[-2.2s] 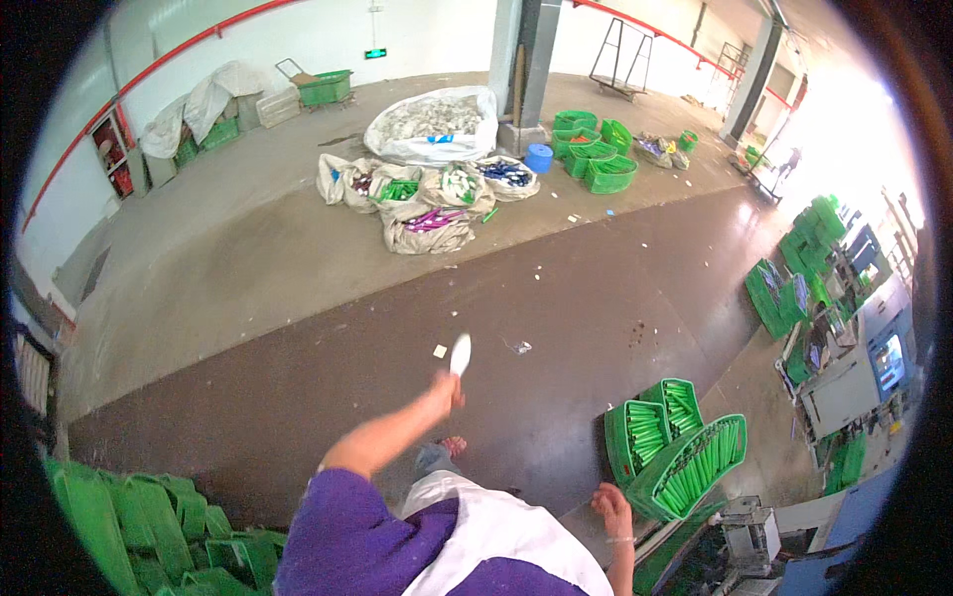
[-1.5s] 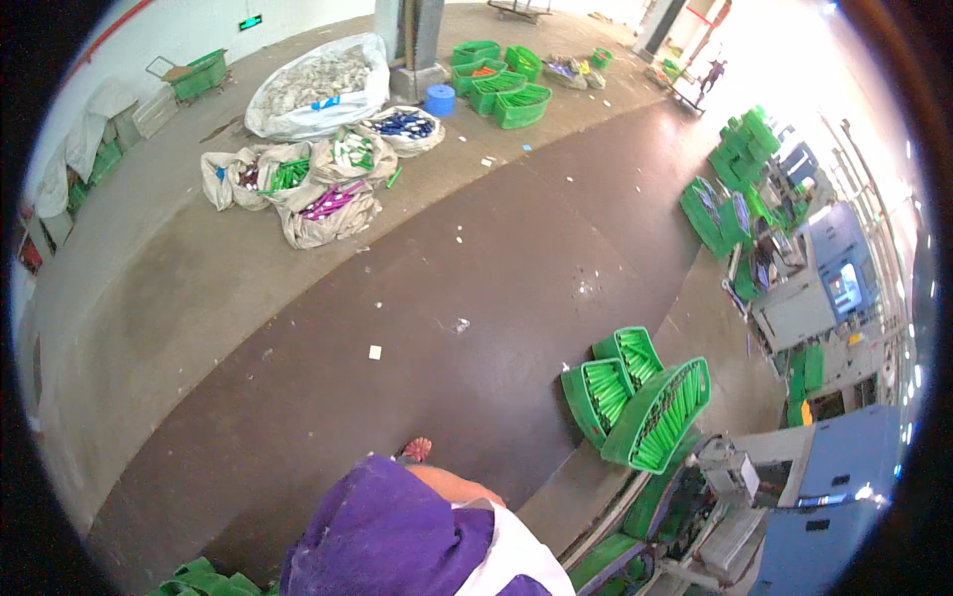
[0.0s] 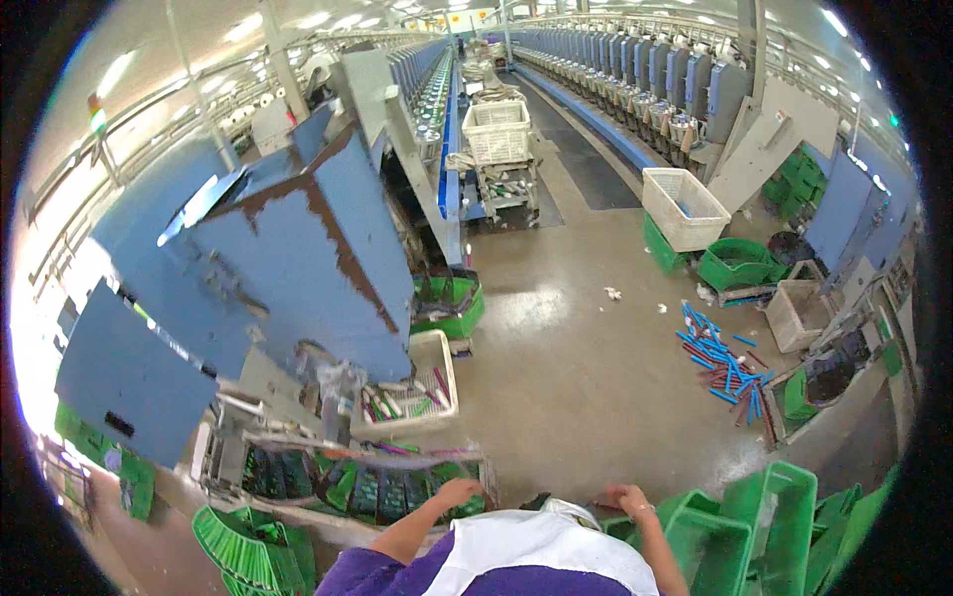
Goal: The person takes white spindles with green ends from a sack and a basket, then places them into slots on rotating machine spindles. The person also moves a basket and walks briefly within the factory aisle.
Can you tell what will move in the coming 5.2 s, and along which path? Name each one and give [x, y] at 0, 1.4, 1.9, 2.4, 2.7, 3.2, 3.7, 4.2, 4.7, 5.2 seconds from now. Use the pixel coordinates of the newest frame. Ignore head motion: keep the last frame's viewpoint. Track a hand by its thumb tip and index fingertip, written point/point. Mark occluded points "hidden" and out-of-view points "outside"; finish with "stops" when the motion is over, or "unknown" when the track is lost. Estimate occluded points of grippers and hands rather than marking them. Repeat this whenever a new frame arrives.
left hand: [476, 492]/[480, 491] [558, 195]/[561, 197] [559, 142]/[560, 145] [564, 118]/[567, 118] [543, 124]/[543, 125] [517, 122]/[517, 123] [517, 132]/[516, 133] [506, 138]/[505, 143] [510, 136]/[505, 136] [501, 133]/[499, 134]
right hand: [618, 499]/[608, 495] [650, 256]/[651, 259] [598, 156]/[593, 156] [616, 162]/[618, 165] [577, 123]/[574, 124] [543, 113]/[537, 113] [529, 131]/[528, 132] [526, 127]/[521, 127] stops

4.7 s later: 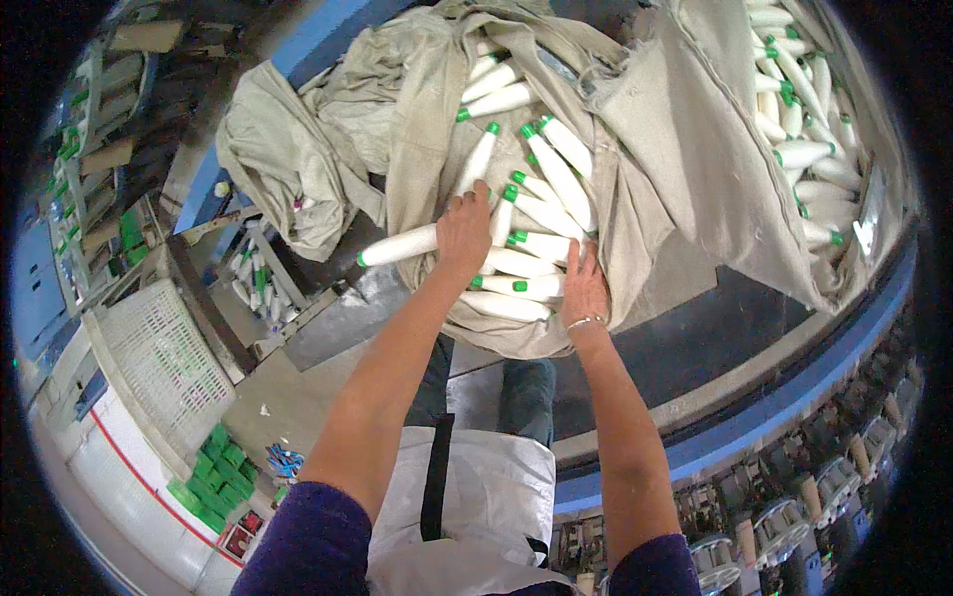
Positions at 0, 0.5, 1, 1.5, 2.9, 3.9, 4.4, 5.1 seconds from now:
bunch of white spindles with green ends: [410, 244] [442, 165] [442, 206] [437, 512] [189, 521] [119, 417] [95, 369] [60, 323]
white spindle with green ends: hidden hidden [576, 263] [550, 460] [129, 443] [88, 386] [62, 299] [69, 256]
left hand: [478, 218]/[478, 191] [518, 152]/[512, 138] [520, 186]/[515, 160] [424, 489]/[448, 467] [189, 530]/[188, 521] [113, 406]/[114, 404] [91, 358]/[93, 356] [54, 311]/[56, 307]
right hand: [576, 286]/[580, 244] [572, 284]/[585, 232] [570, 281]/[592, 233] [530, 507]/[520, 447] [119, 446]/[136, 462] [81, 394]/[78, 378] [59, 300]/[56, 301] [87, 293]/[95, 296]

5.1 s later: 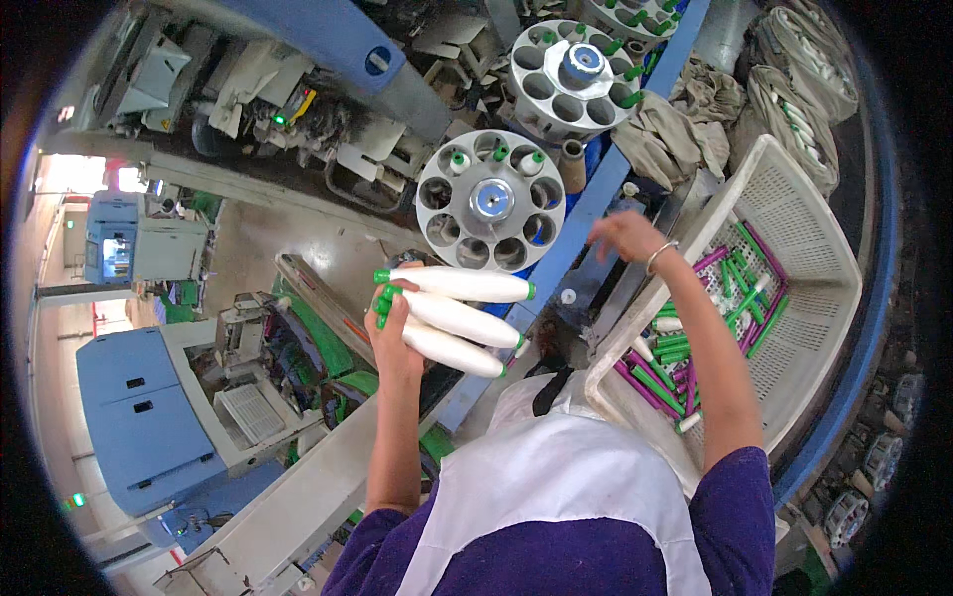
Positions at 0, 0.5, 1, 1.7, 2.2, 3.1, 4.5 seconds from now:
bunch of white spindles with green ends: [456, 317] [504, 271] [512, 227] hidden hidden hidden hidden
white spindle with green ends: hidden hidden hidden [444, 284] [410, 276] [468, 256] [478, 255]
left hand: [404, 297]/[411, 292] [459, 240]/[462, 238] [509, 195]/[504, 188] [430, 228]/[405, 199] [324, 230]/[325, 213] [477, 220]/[482, 204] [451, 242]/[443, 236]
right hand: [593, 225]/[594, 243] [546, 258]/[543, 240] [555, 188]/[548, 192] [578, 200]/[576, 200] [518, 287]/[524, 293] [478, 314]/[478, 314] [663, 298]/[649, 286]

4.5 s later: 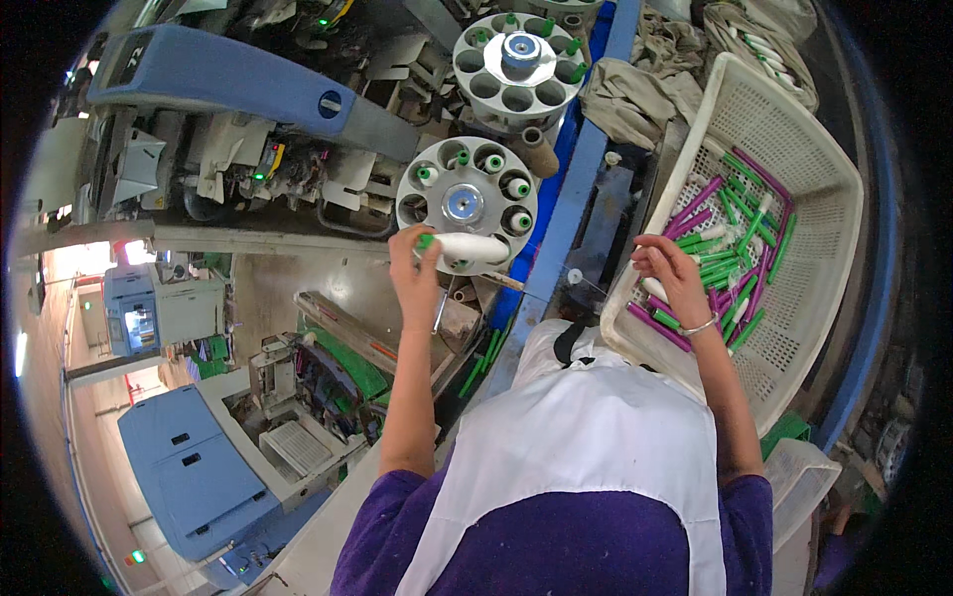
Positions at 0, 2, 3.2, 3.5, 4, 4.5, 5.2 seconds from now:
white spindle with green ends: [518, 221] [518, 221] [518, 221] [518, 221] [502, 227] [476, 203] [540, 230]
left hand: [438, 242]/[430, 238] [381, 245]/[400, 247] [488, 206]/[487, 195] [507, 212]/[508, 202] [418, 185]/[426, 178] [413, 193]/[419, 189] [438, 212]/[490, 207]
right hand: [651, 249]/[636, 240] [574, 231]/[575, 248] [654, 225]/[648, 215] [634, 208]/[625, 199] [565, 210]/[533, 218] [636, 213]/[634, 237] [580, 277]/[573, 222]

